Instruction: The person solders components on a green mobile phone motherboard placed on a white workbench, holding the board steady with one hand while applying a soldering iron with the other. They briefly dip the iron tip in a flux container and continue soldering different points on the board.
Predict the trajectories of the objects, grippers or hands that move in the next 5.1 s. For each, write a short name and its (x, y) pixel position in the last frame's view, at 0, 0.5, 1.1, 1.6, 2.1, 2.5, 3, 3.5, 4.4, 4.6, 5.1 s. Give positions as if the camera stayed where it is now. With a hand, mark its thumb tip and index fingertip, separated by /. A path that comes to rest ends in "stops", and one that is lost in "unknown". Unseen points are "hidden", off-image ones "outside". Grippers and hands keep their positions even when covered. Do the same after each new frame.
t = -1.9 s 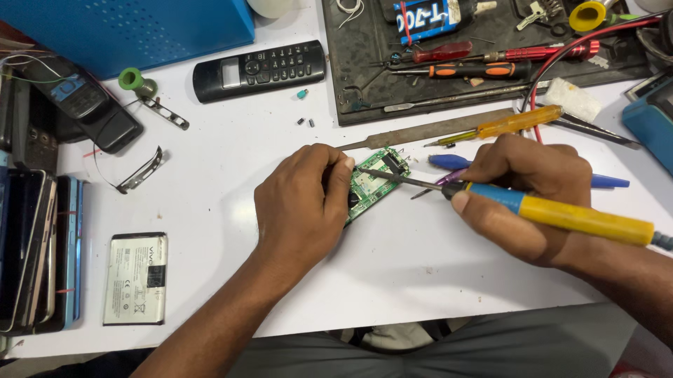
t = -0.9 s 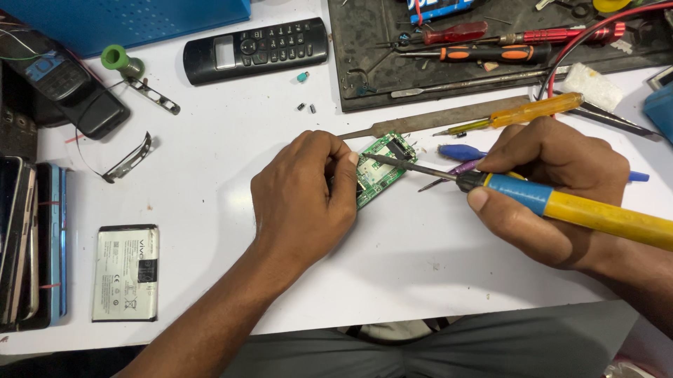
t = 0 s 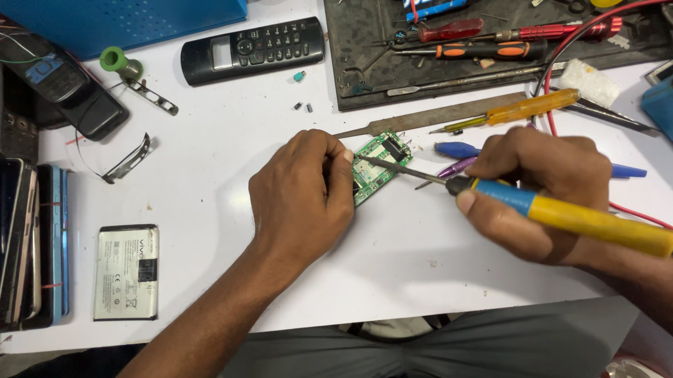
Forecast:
yellow and blue soldering iron: (513, 198) (508, 206) (502, 215) (505, 208) (515, 193) (523, 192) (517, 196) (516, 196) (523, 179) (513, 200) (513, 201)
right hand: (471, 192)/(486, 173) (471, 205)/(486, 180) (461, 211)/(481, 188) (464, 205)/(483, 180) (476, 192)/(492, 172) (484, 187)/(502, 172) (477, 193)/(494, 175) (474, 191)/(494, 176) (479, 181)/(495, 170) (473, 197)/(492, 178) (474, 196)/(490, 179)

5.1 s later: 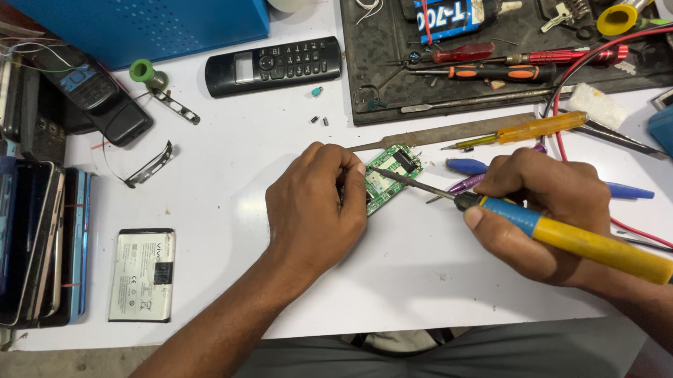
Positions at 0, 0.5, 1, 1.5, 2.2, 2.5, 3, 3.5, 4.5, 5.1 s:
yellow and blue soldering iron: (520, 217) (519, 213) (526, 204) (527, 207) (526, 207) (527, 212) (528, 221) (525, 211) (519, 219) (525, 209)
left hand: (357, 172)/(354, 175) (355, 172)/(352, 175) (356, 170)/(357, 170) (364, 166)/(354, 176) (359, 166)/(358, 170) (361, 171)/(358, 175) (361, 172)/(357, 179) (361, 167)/(353, 176) (361, 159)/(352, 174) (362, 166)/(352, 178)

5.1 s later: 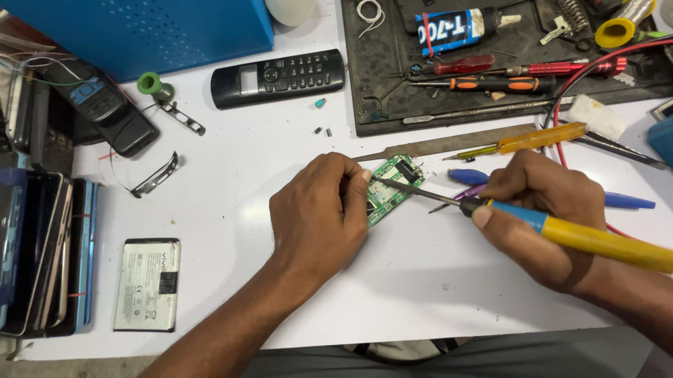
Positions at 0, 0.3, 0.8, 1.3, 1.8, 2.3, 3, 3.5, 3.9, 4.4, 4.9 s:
yellow and blue soldering iron: (527, 217) (532, 195) (518, 228) (543, 219) (531, 226) (532, 228) (515, 238) (506, 255) (518, 231) (511, 242) (525, 195)
right hand: (485, 217)/(496, 204) (489, 187)/(506, 193) (481, 222)/(495, 208) (500, 214)/(515, 201) (491, 220)/(502, 205) (492, 220)/(504, 205) (478, 231)/(493, 213) (466, 243)/(485, 224) (478, 223)/(492, 208) (474, 235)/(490, 219) (485, 186)/(495, 192)

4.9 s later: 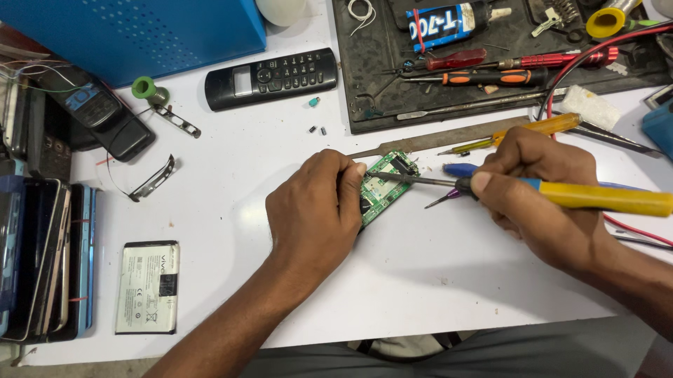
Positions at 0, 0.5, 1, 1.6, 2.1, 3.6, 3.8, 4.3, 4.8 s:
yellow and blue soldering iron: (524, 188) (530, 218) (573, 235) (636, 204) (636, 254) (558, 251) stops
green phone motherboard: (374, 191) (378, 191) (376, 193) (388, 200) (391, 197) (381, 196) stops
left hand: (360, 164)/(348, 183) (362, 171)/(351, 183) (356, 177)/(349, 187) (370, 187)/(366, 192) (380, 190)/(371, 185) (369, 192)/(365, 178) (371, 192)/(365, 176) (384, 216)/(363, 178) (388, 218)/(365, 182)
right hand: (483, 180)/(493, 186) (488, 213)/(509, 201) (509, 218)/(529, 185) (556, 198)/(586, 163) (565, 233)/(578, 202) (502, 241)/(526, 201) (500, 239)/(526, 203) (505, 242)/(528, 200) (505, 242)/(532, 203)

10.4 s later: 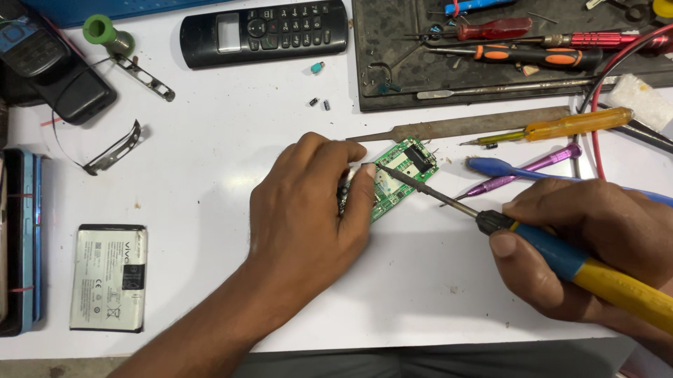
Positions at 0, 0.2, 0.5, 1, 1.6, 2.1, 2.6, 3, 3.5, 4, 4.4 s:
yellow and blue soldering iron: (557, 253) (554, 252) (554, 252) (567, 225) (553, 239) (572, 209) (566, 215) (653, 186) (660, 174) (663, 178) (648, 197)
green phone motherboard: (384, 182) (383, 181) (383, 181) (381, 181) (380, 182) (383, 181) (382, 180) (388, 182) (386, 188) (389, 194) (391, 195)
left hand: (368, 175)/(358, 162) (367, 163)/(355, 169) (364, 160)/(352, 173) (365, 158)/(352, 170) (365, 152)/(357, 161) (368, 150)/(353, 166) (367, 150)/(354, 166) (367, 152)/(361, 164) (387, 218)/(377, 165) (383, 224)/(373, 186) (389, 223)/(387, 177)
right hand: (500, 233)/(532, 203) (495, 235)/(529, 206) (496, 235)/(529, 204) (517, 214)/(527, 199) (500, 226)/(529, 211) (521, 188)/(529, 193) (514, 203)/(531, 195) (584, 162)/(585, 165) (609, 163)/(609, 145) (616, 160)/(609, 133) (590, 173)/(616, 143)

